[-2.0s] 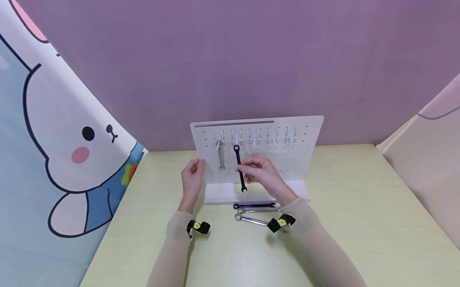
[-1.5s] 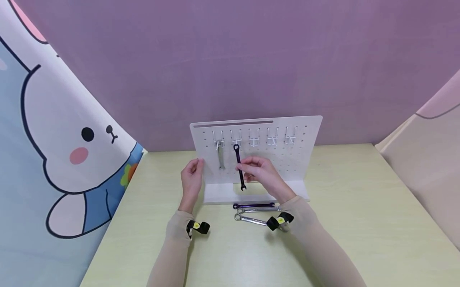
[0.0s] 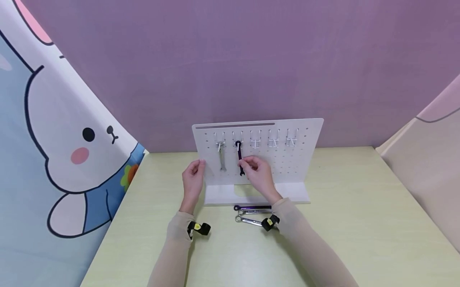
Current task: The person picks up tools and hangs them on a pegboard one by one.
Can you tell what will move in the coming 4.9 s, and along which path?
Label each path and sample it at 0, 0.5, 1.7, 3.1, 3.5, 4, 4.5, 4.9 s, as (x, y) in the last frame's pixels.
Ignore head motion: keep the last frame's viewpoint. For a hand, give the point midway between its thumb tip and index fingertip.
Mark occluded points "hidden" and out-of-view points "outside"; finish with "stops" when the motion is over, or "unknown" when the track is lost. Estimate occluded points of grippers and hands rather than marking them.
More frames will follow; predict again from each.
right hand: (238, 162) (238, 165) (236, 166) (239, 187) (241, 195) (244, 202) (244, 209) (248, 212)

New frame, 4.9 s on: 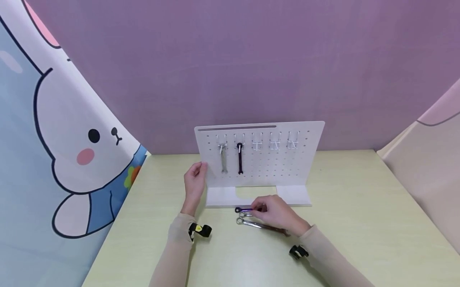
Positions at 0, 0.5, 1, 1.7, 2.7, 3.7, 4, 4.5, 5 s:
medium silver wrench: (251, 215) (255, 215) (256, 216) (259, 217) (261, 219) (265, 223) (266, 225) (266, 230) (265, 226)
right hand: (249, 213) (250, 216) (252, 219) (257, 217) (260, 219) (263, 224) (263, 226) (261, 231) (260, 228)

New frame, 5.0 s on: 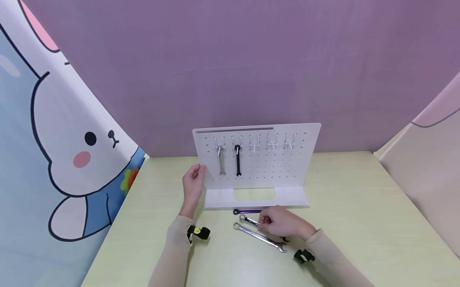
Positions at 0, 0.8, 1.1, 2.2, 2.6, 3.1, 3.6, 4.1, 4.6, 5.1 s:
medium silver wrench: (263, 227) (261, 218) (261, 218) (257, 215) (255, 212) (255, 209) (255, 203) (253, 197) (255, 191) (255, 186)
right hand: (258, 229) (257, 221) (256, 220) (254, 217) (252, 214) (252, 211) (251, 203) (250, 194) (253, 186) (254, 180)

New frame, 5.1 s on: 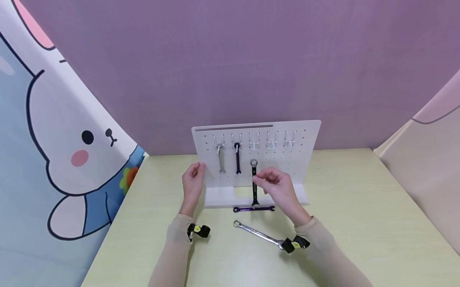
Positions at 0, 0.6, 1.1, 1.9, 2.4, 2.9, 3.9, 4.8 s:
medium silver wrench: (254, 184) (254, 180) (254, 176) (255, 173) (254, 170) (255, 169) (253, 168) (254, 165)
right hand: (254, 178) (253, 175) (255, 171) (254, 166) (255, 164) (255, 162) (253, 160) (254, 156)

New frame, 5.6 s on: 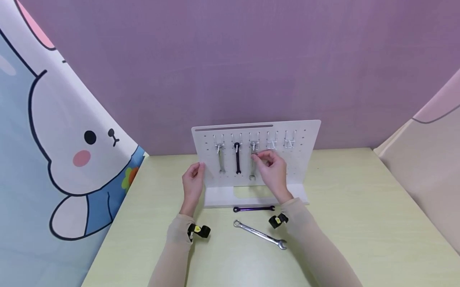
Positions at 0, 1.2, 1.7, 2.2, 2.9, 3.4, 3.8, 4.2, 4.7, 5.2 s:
right hand: (253, 157) (254, 167) (255, 182) (258, 198) (255, 207) (250, 228) (250, 234) stops

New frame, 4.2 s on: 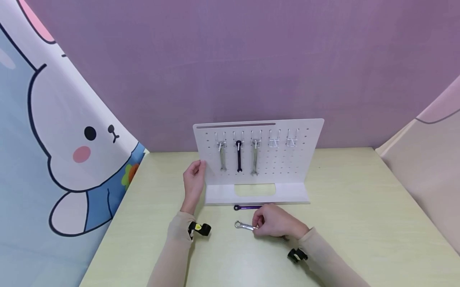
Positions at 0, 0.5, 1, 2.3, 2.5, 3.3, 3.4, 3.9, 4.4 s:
large silver wrench: (262, 231) (264, 229) (265, 230) (264, 226) (263, 222) (260, 212) (260, 210) (259, 206) (260, 199)
right hand: (254, 233) (256, 233) (255, 232) (253, 226) (253, 221) (251, 209) (251, 207) (252, 202) (254, 194)

